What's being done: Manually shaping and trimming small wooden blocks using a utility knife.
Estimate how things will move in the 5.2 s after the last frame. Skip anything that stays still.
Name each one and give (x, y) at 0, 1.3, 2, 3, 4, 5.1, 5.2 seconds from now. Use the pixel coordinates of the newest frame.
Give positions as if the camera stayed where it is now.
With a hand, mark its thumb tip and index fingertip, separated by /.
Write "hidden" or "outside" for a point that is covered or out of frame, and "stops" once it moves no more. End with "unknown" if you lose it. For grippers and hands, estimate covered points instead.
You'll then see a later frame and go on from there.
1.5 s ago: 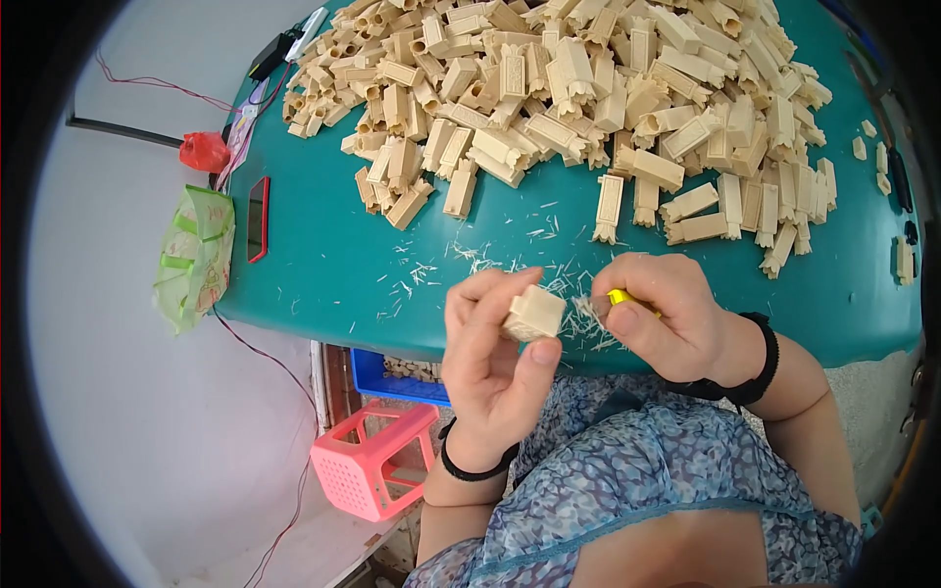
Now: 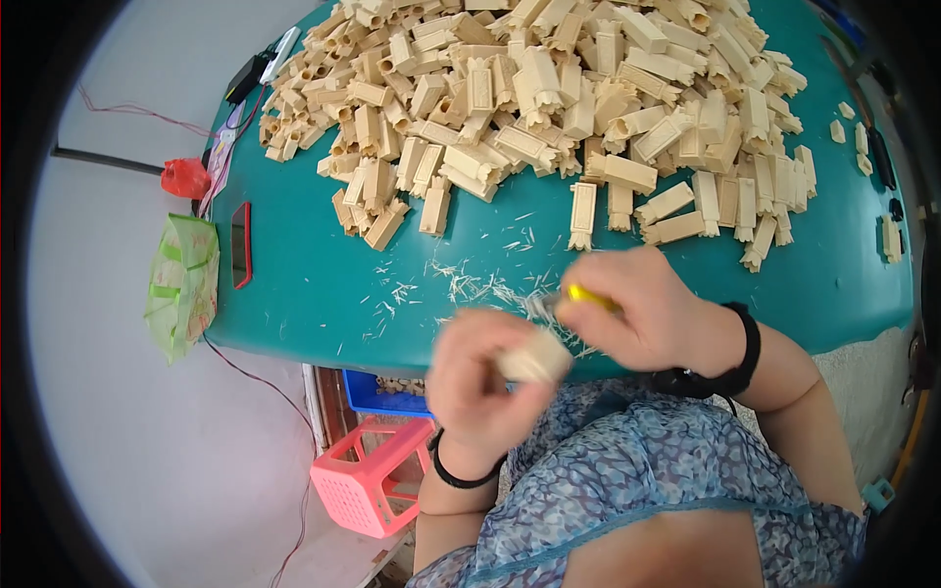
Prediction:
yellow utility knife: (578, 294) hidden hidden hidden (831, 186) (561, 326) (560, 319)
pale carved hollow block: (535, 359) hidden hidden hidden (467, 330) (496, 362) (509, 354)
left hand: (554, 357)/(522, 332) (469, 319)/(473, 309) (487, 360)/(476, 364) (487, 363)/(473, 369) (484, 331)/(462, 311) (522, 387)/(477, 338) (534, 371)/(488, 335)
right hand: (560, 312)/(585, 300) (532, 225)/(553, 241) (528, 215)/(534, 243) (530, 218)/(548, 248) (863, 159)/(825, 176) (530, 367)/(546, 346) (532, 362)/(545, 342)

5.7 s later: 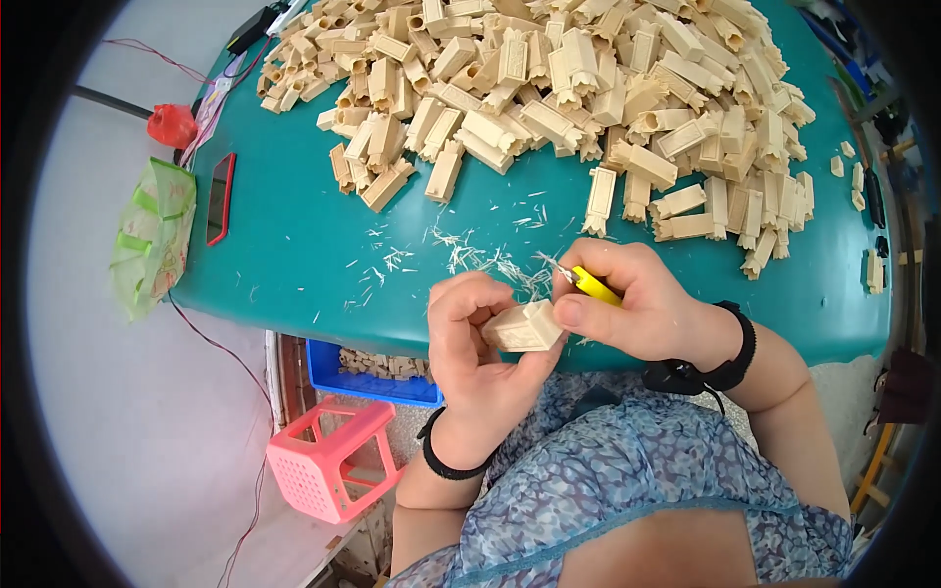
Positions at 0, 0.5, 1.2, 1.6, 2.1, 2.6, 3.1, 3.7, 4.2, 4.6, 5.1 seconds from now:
yellow utility knife: (587, 281) (578, 315) (576, 322) (575, 313) (572, 257) (608, 265) (615, 279) (616, 284) (613, 283) (605, 288) (580, 319)
pale carved hollow block: (522, 328) (484, 323) (496, 335) (499, 334) (523, 344) (530, 301) (545, 308) (556, 324) (567, 333) (529, 274) (527, 264)
left hand: (558, 325)/(503, 283) (522, 336)/(473, 288) (531, 348)/(488, 309) (536, 345)/(495, 307) (553, 362)/(527, 314) (502, 331)/(471, 279) (535, 343)/(519, 271) (548, 332)/(520, 256) (560, 338)/(535, 282) (515, 324)/(495, 302) (529, 335)/(504, 325)
right hand: (561, 312)/(567, 305) (561, 336)/(573, 325) (553, 351)/(578, 330) (551, 342)/(581, 313) (558, 272)/(574, 277) (562, 302)/(578, 285) (569, 313)/(579, 296) (569, 320)/(581, 297) (570, 317)/(582, 295) (581, 313)/(580, 289) (559, 343)/(576, 327)

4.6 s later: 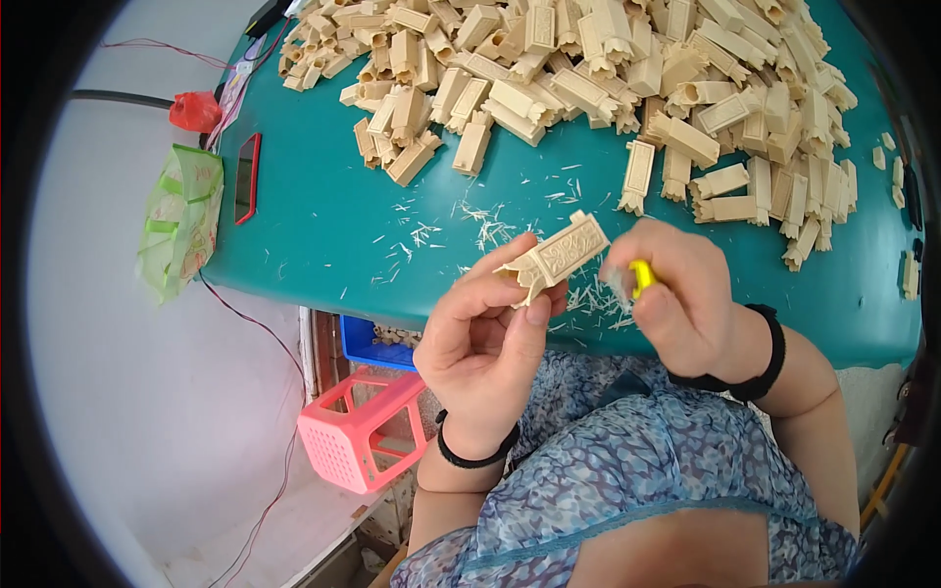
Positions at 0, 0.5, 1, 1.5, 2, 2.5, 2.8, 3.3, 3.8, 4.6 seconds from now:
yellow utility knife: (640, 275) (611, 306) (633, 258) (633, 228) (633, 236) (643, 278) (641, 273) (629, 297) (621, 304) (618, 293)
pale carved hollow block: (557, 256) (556, 244) (473, 354) hidden hidden hidden hidden hidden hidden hidden
beige carved hollow block: (472, 146) (472, 146) (472, 146) (472, 146) (541, 267) (582, 306) (579, 319) (529, 252) (566, 237) (555, 243)
left hand: (542, 309)/(520, 285) (557, 320)/(528, 311) (449, 355)/(419, 339) (438, 213)/(426, 197) (542, 284)/(498, 202) (587, 334)/(556, 242) (587, 328)/(557, 252) (522, 298)/(478, 278) (566, 306)/(543, 298) (560, 305)/(537, 297)
right hand: (611, 302)/(612, 273) (587, 331)/(607, 314) (620, 278)/(614, 276) (628, 236)/(616, 257) (614, 251)/(613, 256) (596, 320)/(605, 279) (591, 310)/(603, 268) (600, 325)/(611, 295) (594, 337)/(612, 305) (589, 317)/(611, 289)

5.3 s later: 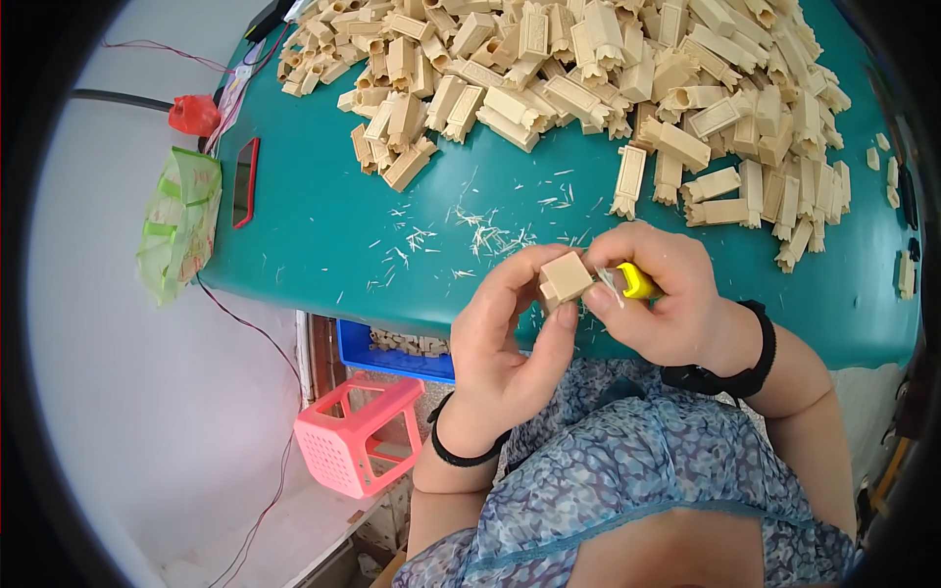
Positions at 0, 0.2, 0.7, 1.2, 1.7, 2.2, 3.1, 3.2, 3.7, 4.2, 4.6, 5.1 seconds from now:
yellow utility knife: (634, 279) (612, 295) (604, 301) (604, 286) (604, 304) (606, 299) (609, 316) (608, 315) (613, 276) (610, 291) (606, 262) (602, 314)
beige carved hollow block: (565, 279) (521, 299) (515, 315) (540, 326) (510, 319) (521, 321) (513, 329) (514, 329) (547, 350) (524, 329) (516, 308) (504, 327)
left hand: (565, 314)/(543, 260) (547, 318)/(521, 265) (552, 328)/(487, 292) (571, 337)/(528, 302) (548, 335)/(489, 295) (558, 333)/(510, 300) (552, 346)/(504, 305) (548, 344)/(501, 303) (579, 370)/(546, 322) (564, 339)/(520, 305) (556, 345)/(532, 273) (545, 333)/(501, 293)
right hand: (591, 298)/(594, 262) (587, 325)/(591, 294) (580, 326)/(599, 308) (576, 311)/(602, 297) (580, 329)/(602, 308) (580, 325)/(608, 300) (584, 348)/(617, 317) (584, 346)/(616, 316) (588, 304)/(616, 286) (586, 318)/(617, 296) (585, 280)/(607, 279) (580, 347)/(602, 322)

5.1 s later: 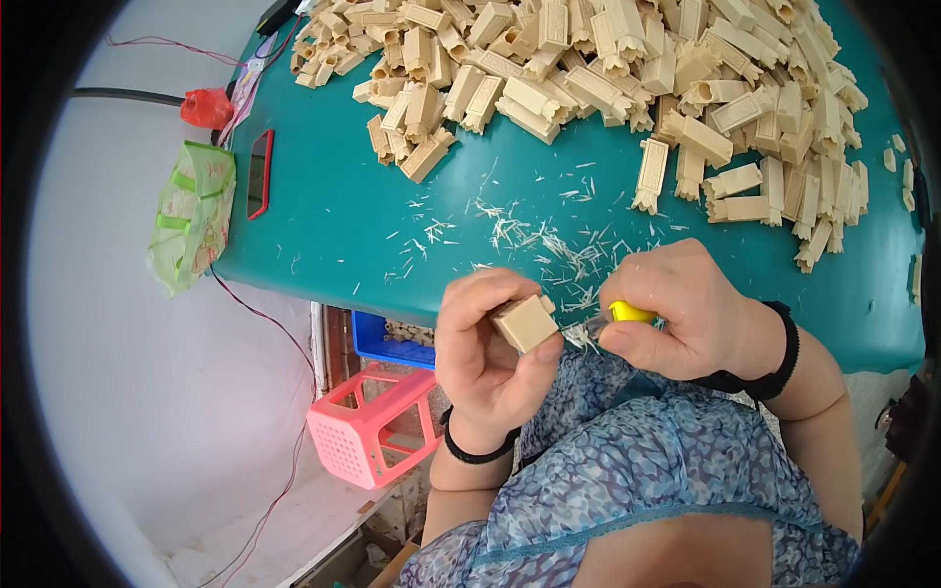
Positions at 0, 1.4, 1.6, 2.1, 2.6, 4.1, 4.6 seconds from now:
yellow utility knife: (623, 310) (629, 291) (636, 236) (630, 253) (637, 234) (653, 267) (650, 281)
beige carved hollow block: (525, 322) (550, 327) (560, 346) (406, 362) hidden hidden hidden
beige carved hollow block: (426, 154) (426, 154) (426, 154) (426, 154) (429, 143) (605, 302) (586, 303)
left hand: (566, 329)/(522, 287) (586, 352)/(540, 305) (592, 374)/(557, 322) (430, 364)/(403, 342) (438, 169)/(420, 149) (604, 336)/(602, 253) (562, 320)/(535, 272)
right hand: (601, 344)/(623, 318) (607, 321)/(633, 290) (611, 256)/(637, 249) (612, 271)/(626, 271) (618, 251)/(629, 254) (605, 299)/(621, 269) (604, 331)/(616, 286)

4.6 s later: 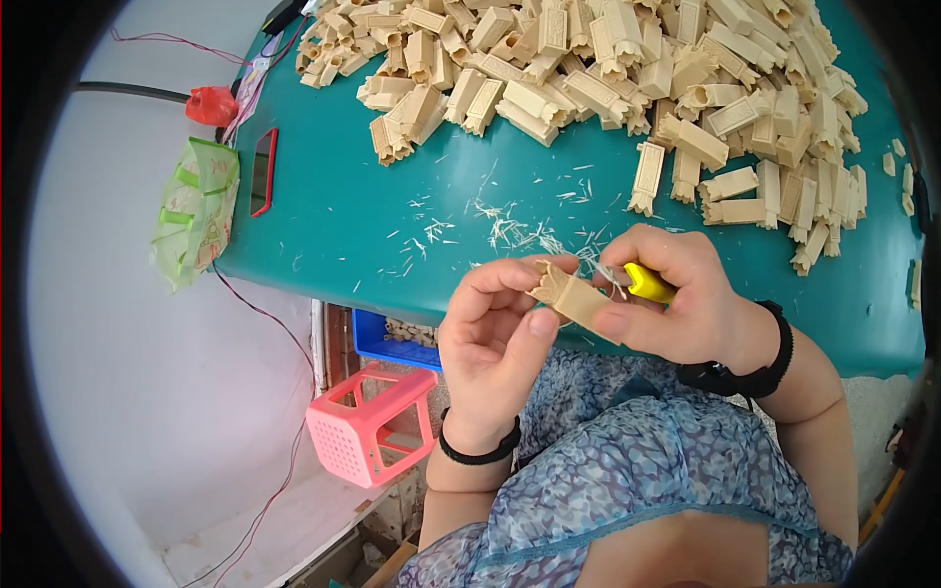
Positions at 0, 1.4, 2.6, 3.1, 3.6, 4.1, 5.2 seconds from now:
yellow utility knife: (643, 281) (625, 309) (667, 260) (618, 306) (616, 303) (618, 301) (626, 308)
beige carved hollow block: (578, 300) (564, 244) (591, 266) (512, 310) (522, 316) (527, 318) (533, 339)
left hand: (555, 318)/(530, 270) (564, 317)/(547, 306) (575, 323)/(545, 295) (557, 323)/(507, 283) (561, 320)/(496, 304) (559, 326)/(508, 301) (572, 356)/(539, 312)
right hand: (597, 329)/(610, 285) (601, 337)/(621, 319) (611, 285)/(615, 244) (599, 335)/(604, 309) (593, 328)/(613, 310) (591, 326)/(617, 309) (599, 339)/(622, 311)

